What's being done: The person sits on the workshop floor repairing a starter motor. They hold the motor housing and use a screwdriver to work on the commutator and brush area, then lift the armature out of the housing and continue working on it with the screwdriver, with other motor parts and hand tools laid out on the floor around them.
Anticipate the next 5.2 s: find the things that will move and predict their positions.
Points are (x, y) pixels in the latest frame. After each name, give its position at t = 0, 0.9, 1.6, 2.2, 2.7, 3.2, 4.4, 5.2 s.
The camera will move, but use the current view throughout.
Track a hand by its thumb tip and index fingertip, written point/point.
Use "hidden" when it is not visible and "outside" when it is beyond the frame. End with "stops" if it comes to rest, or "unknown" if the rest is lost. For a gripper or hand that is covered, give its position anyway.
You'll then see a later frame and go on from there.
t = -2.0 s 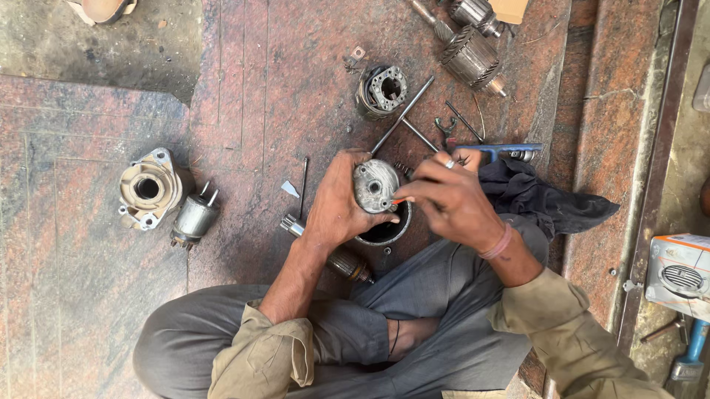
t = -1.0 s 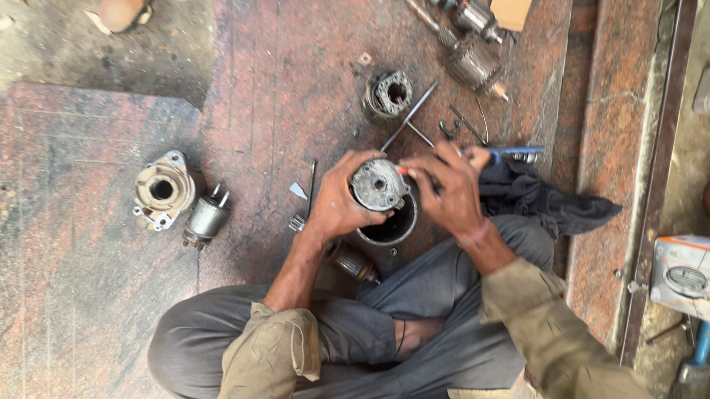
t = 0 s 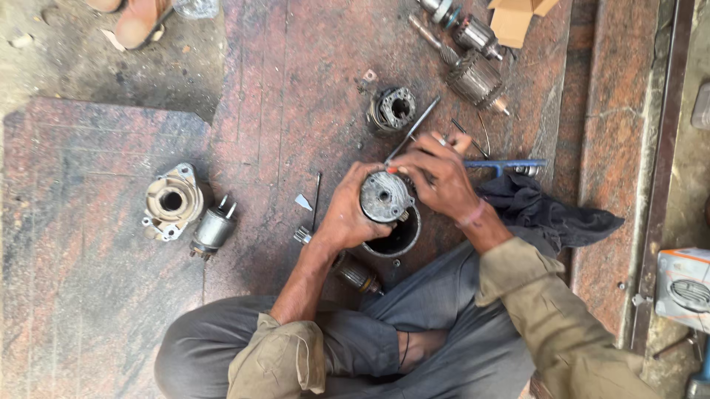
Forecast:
thin red-orange scraping tool: (404, 172) (404, 176) (405, 177) (417, 207) (413, 185) (408, 198) (404, 210) (412, 215)
left hand: (390, 227)/(385, 169) (392, 229)/(380, 177) (391, 230)/(376, 177) (394, 224)/(371, 171) (390, 223)/(369, 159) (391, 220)/(364, 170) (389, 227)/(375, 169) (390, 224)/(373, 170)
right hand: (405, 171)/(396, 169) (400, 179)/(396, 173) (408, 179)/(400, 176) (413, 199)/(405, 192) (411, 186)/(406, 178) (404, 197)/(400, 191) (399, 202)/(396, 200) (407, 208)/(403, 207)

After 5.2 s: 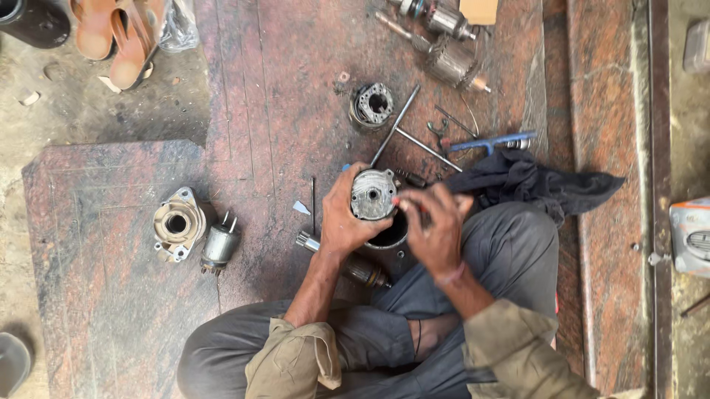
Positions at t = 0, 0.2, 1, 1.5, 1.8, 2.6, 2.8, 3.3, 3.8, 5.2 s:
thin red-orange scraping tool: (408, 205) (410, 191) (397, 216) (392, 216) (405, 203) (400, 198) (402, 202) (400, 194) (402, 208) (413, 214)
left hand: (390, 217)/(365, 167) (391, 217)/(365, 166) (395, 213)/(362, 167) (391, 214)/(358, 167) (395, 213)/(356, 167) (391, 212)/(352, 168) (394, 212)/(352, 170) (387, 232)/(374, 167) (387, 225)/(372, 168) (397, 214)/(372, 166)
right hand: (403, 200)/(399, 199) (404, 198)/(400, 194) (393, 209)/(389, 206) (392, 205)/(387, 198) (398, 200)/(397, 192) (395, 204)/(393, 197) (397, 199)/(396, 194) (395, 192)/(394, 185) (397, 203)/(393, 201) (409, 210)/(407, 207)

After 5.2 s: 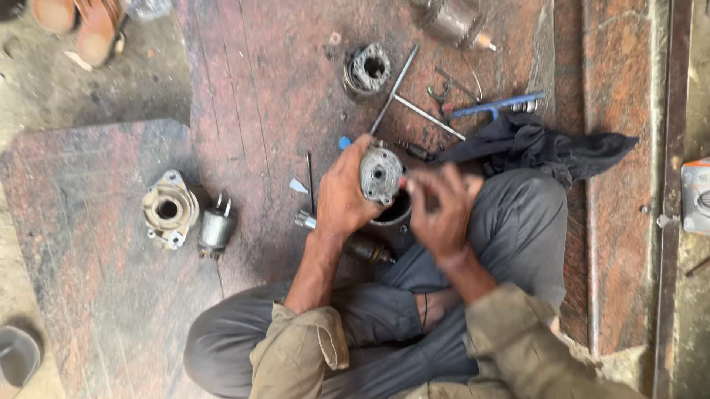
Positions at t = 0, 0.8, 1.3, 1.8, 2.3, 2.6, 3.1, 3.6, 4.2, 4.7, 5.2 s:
thin red-orange scraping tool: (415, 186) (414, 177) (413, 176) (409, 178) (406, 180) (404, 183) (402, 196) (407, 178) (395, 197) (418, 178) (397, 192)
left hand: (398, 187)/(369, 137) (390, 194)/(370, 140) (386, 191)/(367, 141) (384, 196)/(368, 142) (385, 196)/(368, 143) (383, 195)/(367, 144) (385, 197)/(363, 142) (385, 206)/(364, 144) (393, 194)/(366, 146) (393, 195)/(359, 143) (394, 186)/(358, 143)
right hand: (411, 182)/(408, 180) (410, 181)/(408, 175) (408, 182)/(406, 177) (404, 185)/(402, 180) (403, 182)/(403, 176) (400, 186)/(398, 183) (397, 187)/(395, 181) (403, 175)/(402, 169) (394, 190)/(388, 187) (405, 176)/(405, 170) (396, 186)/(390, 179)

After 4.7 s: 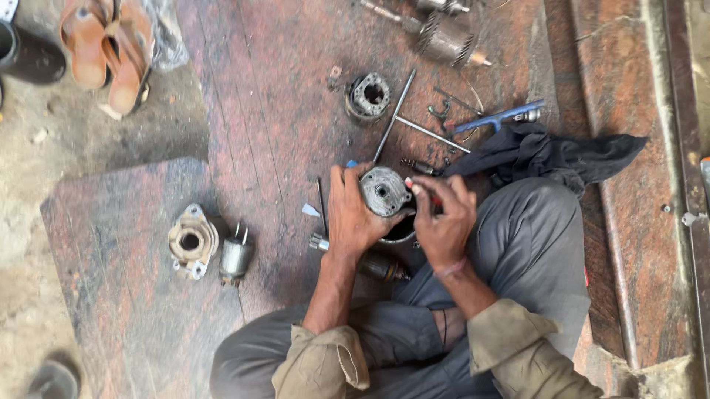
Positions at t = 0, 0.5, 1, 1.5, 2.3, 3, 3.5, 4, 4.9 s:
thin red-orange scraping tool: (427, 194) (407, 209) (398, 217) (398, 217) (399, 213) (411, 199) (409, 211) (400, 226) (412, 213)
right hand: (414, 193)/(413, 188) (406, 203)/(399, 198) (401, 206)/(400, 196) (395, 212)/(391, 204) (393, 208)/(391, 202) (410, 200)/(403, 197) (407, 205)/(402, 199) (395, 216)/(391, 213) (407, 206)/(406, 200)

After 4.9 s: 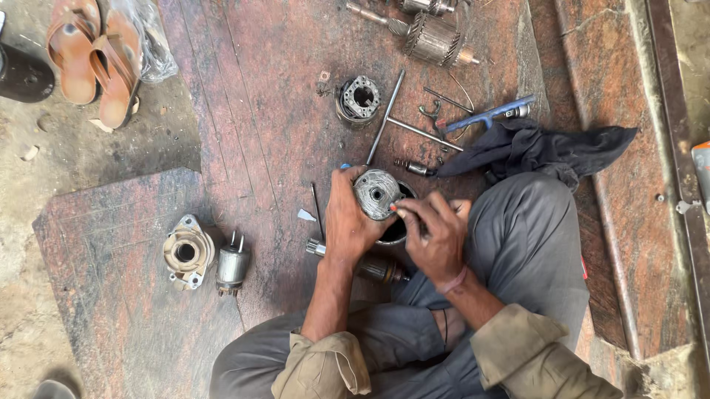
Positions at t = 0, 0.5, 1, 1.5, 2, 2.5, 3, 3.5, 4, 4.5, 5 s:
round metal motor end cap: (376, 194) (375, 192) (375, 193) (374, 195) (373, 195) (372, 194) (368, 198) (358, 197) (358, 194) (358, 193) (339, 178)
thin red-orange scraping tool: (407, 214) (409, 213) (409, 209) (411, 202) (406, 207) (388, 227) (498, 173) (563, 167) (613, 163) (565, 130) (437, 143)
left hand: (400, 211)/(360, 168) (403, 210)/(361, 169) (401, 207)/(360, 170) (398, 213)/(357, 170) (396, 211)/(356, 172) (388, 212)/(357, 169) (389, 217)/(352, 174) (380, 215)/(341, 173) (380, 213)/(340, 171) (381, 213)/(341, 169) (312, 177)/(337, 161)
right hand: (402, 206)/(401, 201) (406, 205)/(401, 201) (408, 204)/(402, 197) (406, 202)/(402, 198) (400, 209)/(396, 206) (386, 221)/(385, 214) (496, 185)/(501, 162) (547, 200)/(542, 165) (543, 175)/(557, 168) (529, 159)/(564, 124) (438, 151)/(429, 132)

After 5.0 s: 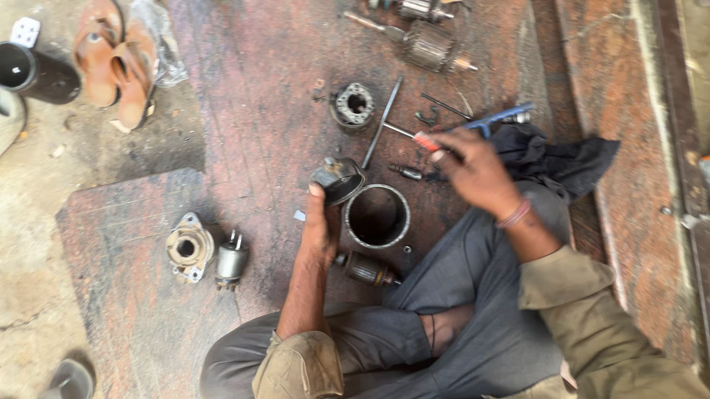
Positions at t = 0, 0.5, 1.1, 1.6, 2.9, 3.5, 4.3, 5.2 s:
round metal motor end cap: (337, 181) (310, 174) (312, 167) (330, 168) (350, 172) (340, 174) (348, 181) (367, 189)
thin red-orange scraping tool: (435, 149) (409, 163) (409, 165) (392, 182) (326, 200) (497, 142) (459, 188) (459, 188)
dark cloth rag: (549, 158) (549, 158) (549, 158) (549, 158) (549, 158) (549, 158) (514, 152) (362, 171)
left hand: (309, 180)/(337, 164) (268, 172)/(326, 156) (272, 170)/(330, 152) (293, 176)/(338, 149) (313, 183)/(350, 164) (294, 183)/(349, 151) (309, 184)/(346, 161) (347, 178)/(375, 175)
right hand: (435, 156)/(428, 138) (413, 169)/(406, 155) (415, 170)/(409, 156) (403, 184)/(399, 162) (352, 203)/(337, 189) (500, 151)/(492, 128) (515, 134)/(537, 124) (376, 234)/(357, 194)

